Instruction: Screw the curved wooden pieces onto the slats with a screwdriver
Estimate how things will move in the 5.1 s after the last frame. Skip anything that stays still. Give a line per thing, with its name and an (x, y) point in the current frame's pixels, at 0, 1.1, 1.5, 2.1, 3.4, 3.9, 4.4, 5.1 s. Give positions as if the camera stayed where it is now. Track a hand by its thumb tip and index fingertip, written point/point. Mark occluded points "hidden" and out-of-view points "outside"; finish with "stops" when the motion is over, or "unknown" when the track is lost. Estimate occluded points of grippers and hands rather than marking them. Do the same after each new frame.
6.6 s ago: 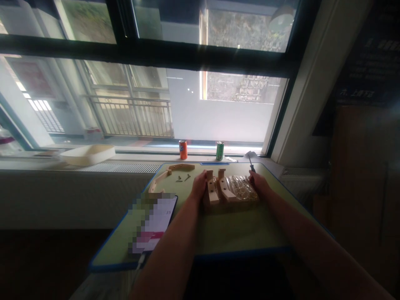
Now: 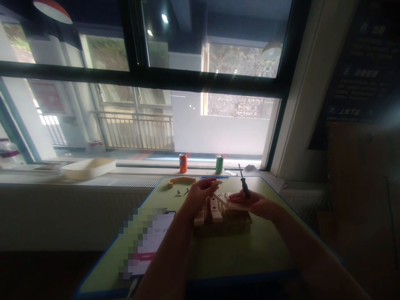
black-handled screwdriver: (244, 183) (240, 191) (240, 191) (237, 193) (239, 186) (237, 189) (236, 192) (249, 180)
wooden slat base with two curved pieces attached: (222, 217) (224, 209) stops
left hand: (218, 187)/(218, 181) (200, 181)/(206, 192) (207, 181)/(212, 191) (208, 181)/(211, 192) (206, 183)/(211, 194) (206, 183)/(211, 193) (206, 183)/(211, 193) (192, 191)/(193, 184)
right hand: (250, 209)/(236, 197) (244, 210)/(239, 198) (250, 225)/(234, 202) (242, 223)/(233, 203) (241, 198)/(235, 197) (240, 199)/(234, 198) (241, 201)/(236, 200) (250, 189)/(248, 192)

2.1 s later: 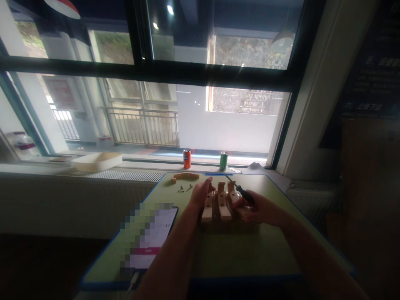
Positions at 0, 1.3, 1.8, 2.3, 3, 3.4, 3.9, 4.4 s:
black-handled screwdriver: (241, 191) (244, 184) (241, 187) (240, 190) (254, 178) (259, 177) stops
left hand: (210, 178)/(214, 189) (209, 179)/(214, 190) (209, 179)/(214, 190) (209, 179)/(214, 190) (194, 187)/(195, 180) (200, 191)/(196, 187) (198, 189)/(193, 187) (195, 193)/(196, 195)
right hand: (246, 222)/(237, 202) (245, 196)/(239, 195) (243, 198)/(238, 196) (245, 199)/(240, 198) (254, 187)/(252, 190) (258, 187)/(256, 190) stops

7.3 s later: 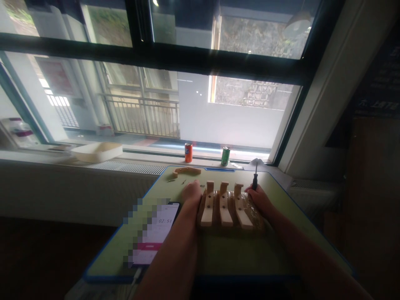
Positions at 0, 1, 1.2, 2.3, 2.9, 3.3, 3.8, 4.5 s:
black-handled screwdriver: (255, 179) (251, 179) (251, 179) (251, 167) (245, 176) (245, 181) (242, 182) (241, 182)
left hand: (198, 187)/(198, 186) (241, 196)/(240, 197) (241, 197)/(241, 199) (245, 177)/(249, 168) (242, 188)/(243, 186) (241, 190)/(240, 191) (239, 190)/(240, 191) (243, 194)/(239, 184)
right hand: (249, 191)/(248, 190) (247, 190)/(247, 190) (247, 190)/(247, 190) (254, 172)/(258, 176) (243, 179)/(236, 173) (245, 184)/(240, 182) (242, 185)/(238, 184) (237, 182)/(238, 179)

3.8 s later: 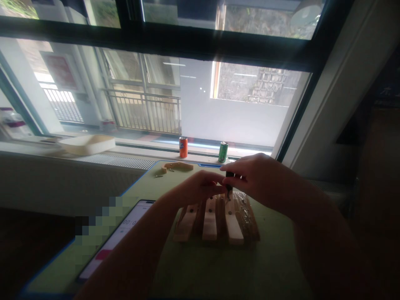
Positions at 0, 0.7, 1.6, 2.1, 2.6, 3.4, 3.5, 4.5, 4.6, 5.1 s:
black-handled screwdriver: (229, 181) (229, 180) (231, 183) (235, 156) (241, 175) (230, 183) (231, 183) (235, 176) (235, 177) (243, 182)
left hand: (227, 190)/(229, 192) (232, 195)/(229, 183) (234, 198)/(233, 190) (232, 212)/(234, 193) (233, 212)/(229, 200) (234, 212)/(228, 202) (234, 211)/(229, 202) (236, 207)/(232, 195) (236, 206)/(232, 194) (234, 194)/(237, 188)
right hand: (228, 184)/(224, 182) (223, 180)/(227, 176) (230, 184)/(226, 182) (247, 143)/(238, 127) (246, 149)/(244, 154) (228, 171)/(227, 171) (228, 171)/(227, 171) (236, 174)/(223, 158) (234, 175)/(225, 167) (245, 180)/(247, 182)

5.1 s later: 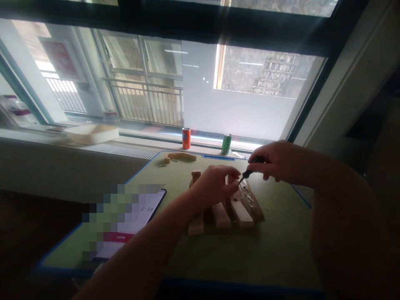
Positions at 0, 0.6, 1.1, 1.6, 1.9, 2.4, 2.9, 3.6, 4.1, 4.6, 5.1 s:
black-handled screwdriver: (248, 172) (244, 177) (243, 174) (244, 172) (245, 169) (241, 172) (241, 171) (243, 170) (242, 171) (239, 172) (237, 173)
left hand: (238, 183)/(241, 178) (242, 182)/(244, 179) (244, 182)/(243, 172) (244, 180)/(247, 171) (241, 177)/(242, 165) (244, 179)/(242, 170) (243, 179)/(244, 169) (240, 177)/(245, 172) (241, 177)/(246, 173) (241, 179)/(243, 175) (231, 181)/(234, 178)
right hand: (251, 169)/(253, 171) (241, 173)/(253, 176) (238, 166)/(257, 170) (246, 169)/(243, 168) (244, 157)/(255, 165) (234, 161)/(251, 165) (245, 165)/(247, 166) (249, 165)/(251, 167) (245, 165)/(246, 161) (234, 161)/(255, 170) (235, 162)/(253, 165)

